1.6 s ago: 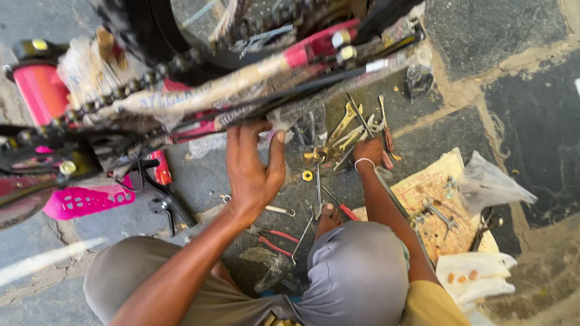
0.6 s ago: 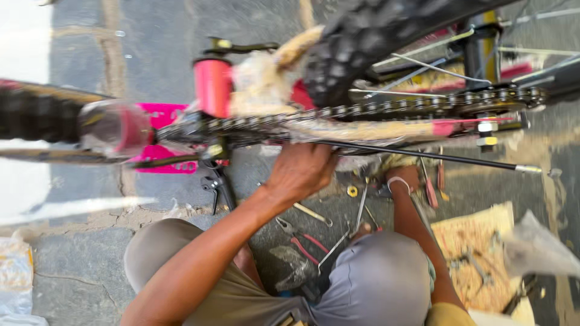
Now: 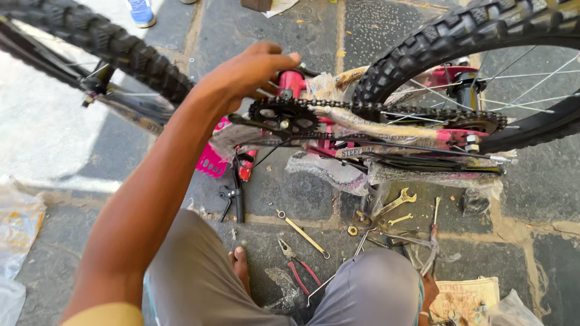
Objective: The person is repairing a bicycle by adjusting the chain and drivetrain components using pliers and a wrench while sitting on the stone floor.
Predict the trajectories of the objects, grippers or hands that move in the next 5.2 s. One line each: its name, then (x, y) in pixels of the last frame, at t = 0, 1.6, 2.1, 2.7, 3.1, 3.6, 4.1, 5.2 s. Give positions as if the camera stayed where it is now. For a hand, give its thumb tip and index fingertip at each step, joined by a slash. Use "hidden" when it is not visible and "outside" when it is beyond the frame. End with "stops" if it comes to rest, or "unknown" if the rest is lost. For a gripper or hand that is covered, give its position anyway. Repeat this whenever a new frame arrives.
red-handled combination pliers: (295, 263) (295, 263) (295, 263) (295, 263) (295, 263) (275, 259) (260, 269) (255, 96)
green-handled screwdriver: hidden hidden (376, 321) (188, 243) outside (152, 314) (117, 285) outside
pink children's bicycle: (295, 113) (259, 72) stops
left hand: (292, 55)/(281, 52) (301, 140)/(288, 138) (356, 215)/(345, 215) (223, 239)/(220, 240) (90, 289)/(72, 313) (141, 280)/(121, 292) (111, 280)/(92, 283) outside
right hand: (413, 265)/(415, 265) (375, 324)/(380, 324) outside/(376, 325) (358, 292)/(359, 294) (430, 265)/(424, 263) (278, 282)/(292, 264) (271, 251)/(274, 247) (233, 142)/(262, 169)

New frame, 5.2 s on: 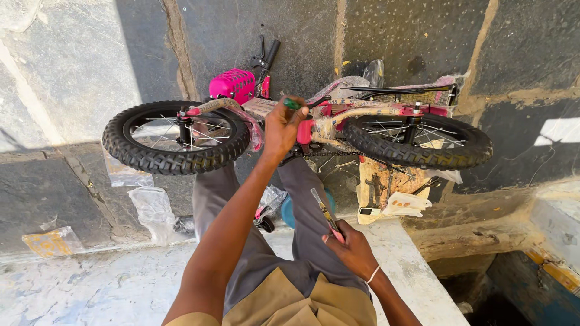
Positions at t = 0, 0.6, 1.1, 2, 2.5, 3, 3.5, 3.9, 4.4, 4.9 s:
red-handled combination pliers: (328, 217) (343, 195) (373, 133) (351, 91) (351, 102) (333, 92) (353, 92) (344, 105) (320, 94) (339, 94)
green-handled screwdriver: (291, 104) (316, 87) (325, 93) (326, 98) (317, 89) (326, 94) (321, 87) (313, 92) (317, 100) (318, 90)
left hand: (305, 109)/(302, 104) (326, 96)/(321, 92) (330, 103)/(324, 92) (326, 106)/(327, 94) (324, 98)/(321, 93) (327, 104)/(329, 94) (325, 97)/(322, 90) (317, 100)/(315, 89) (318, 110)/(319, 97) (319, 97)/(317, 84)
right hand: (325, 237)/(331, 232) (329, 215)/(332, 215) (352, 169)/(370, 149) (337, 134)/(362, 101) (335, 141)/(366, 114) (333, 132)/(350, 97) (339, 132)/(369, 105) (333, 146)/(361, 118) (324, 135)/(337, 103) (334, 137)/(356, 104)

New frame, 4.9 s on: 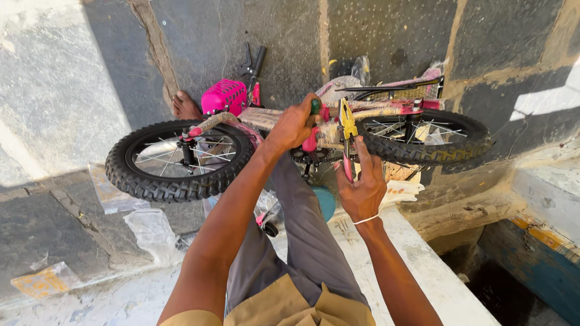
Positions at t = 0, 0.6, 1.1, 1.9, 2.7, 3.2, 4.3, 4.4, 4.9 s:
red-handled combination pliers: (348, 134) (345, 128) (344, 125) (342, 125) (355, 133) (347, 131) (308, 123) stops
green-handled screwdriver: (315, 108) (318, 107) (318, 108) (327, 112) (310, 97) (309, 108) (308, 112) (309, 105) (311, 112)
left hand: (317, 114)/(314, 102) (313, 121)/(319, 94) (318, 118)/(319, 99) (322, 122)/(324, 110) (314, 106)/(310, 91) (311, 116)/(306, 101) (305, 114)/(303, 101) (306, 115)/(305, 97) (308, 121)/(309, 101)
right hand: (340, 162)/(361, 134) (336, 159)/(357, 129) (337, 159)/(359, 128) (340, 153)/(356, 121) (335, 158)/(364, 133) (331, 160)/(358, 134) (321, 151)/(327, 117) stops

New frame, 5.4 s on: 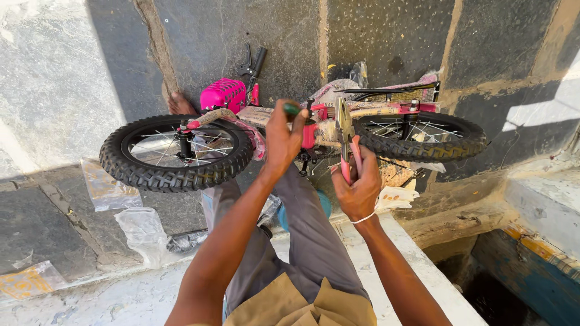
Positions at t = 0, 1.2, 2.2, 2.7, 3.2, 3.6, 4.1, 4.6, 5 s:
red-handled combination pliers: (346, 138) hidden (302, 137) stops
green-handled screwdriver: (293, 110) hidden hidden (322, 155) hidden hidden hidden hidden hidden
large flat double-ended wrench: hidden hidden (375, 212) (375, 212) (374, 210) (410, 216) (283, 239) (240, 239) (259, 235)
pink children's bicycle: (304, 133) (304, 133) (317, 114) (322, 118) (318, 112) (302, 146) (303, 197) (303, 197) (307, 202)
left hand: (306, 115)/(298, 110) (172, 189)/(171, 173) (277, 140)/(275, 132) (287, 150)/(286, 140) (286, 146)/(287, 136) (287, 168)/(276, 167) (290, 232)/(296, 213) (229, 217)/(221, 215) (241, 220)/(231, 217)
right hand: (336, 168)/(354, 146) (310, 152)/(318, 144) (335, 186)/(334, 186) (362, 190)/(366, 190) (364, 188)/(371, 188) (418, 227)/(419, 227) (310, 197)/(306, 192) (335, 197)/(340, 195) (348, 199)/(358, 198)

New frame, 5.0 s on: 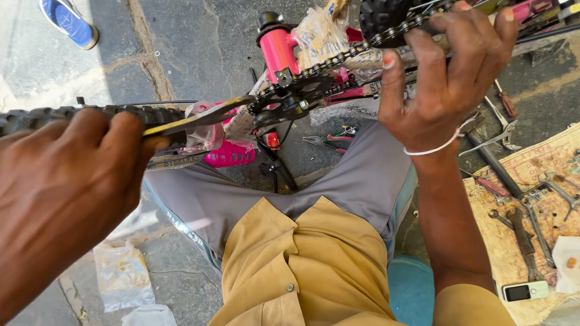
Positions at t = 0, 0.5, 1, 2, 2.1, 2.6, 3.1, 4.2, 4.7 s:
large flat double-ended wrench: (150, 132) (151, 138) (131, 93) (179, 106) (164, 116) (200, 137) (190, 138) (475, 62) (406, 72)
pink children's bicycle: (285, 77) (304, 72) (303, 74) (313, 74) (312, 76) (310, 79) (305, 74) (312, 70) (311, 81)
left hand: (147, 146)/(121, 139) (153, 157)/(148, 111) (186, 99)/(166, 88) (237, 106)/(212, 106) (236, 118)/(192, 123) (237, 124)/(216, 125) (239, 118)/(211, 121) (78, 184)/(103, 155) (100, 171)/(118, 141)
right hand: (392, 58)/(413, 41) (399, 69)/(421, 46) (391, 70)/(418, 48) (386, 74)/(415, 52) (386, 74)/(413, 54) (380, 73)/(405, 50) (382, 71)/(405, 49) (481, 56)/(491, 26) (452, 82)/(456, 43)

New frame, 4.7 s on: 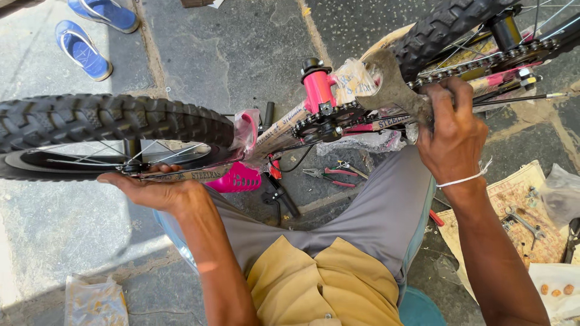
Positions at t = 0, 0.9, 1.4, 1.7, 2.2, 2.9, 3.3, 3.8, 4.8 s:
large flat double-ended wrench: (403, 98) (404, 155) (287, 208) (186, 215) (169, 195) (185, 147) (194, 165) (213, 169) (202, 171)
pink children's bicycle: (319, 107) (305, 117) (320, 115) (320, 115) (323, 130) (326, 129) (326, 130) (329, 131) (319, 131)
left hand: (99, 181)/(118, 154) (125, 174)/(130, 166) (287, 218)/(308, 214) (214, 214)/(206, 201) (205, 192)/(193, 185) (257, 148)/(234, 142) (256, 152)/(235, 162) (258, 154)/(241, 163) (218, 168)/(212, 160)
right hand: (425, 117)/(428, 87) (405, 152)/(413, 131) (298, 238)/(296, 232) (388, 155)/(403, 137) (397, 141)/(412, 125) (406, 140)/(418, 126) (402, 140)/(413, 125) (401, 137)/(411, 122) (390, 136)/(412, 127)

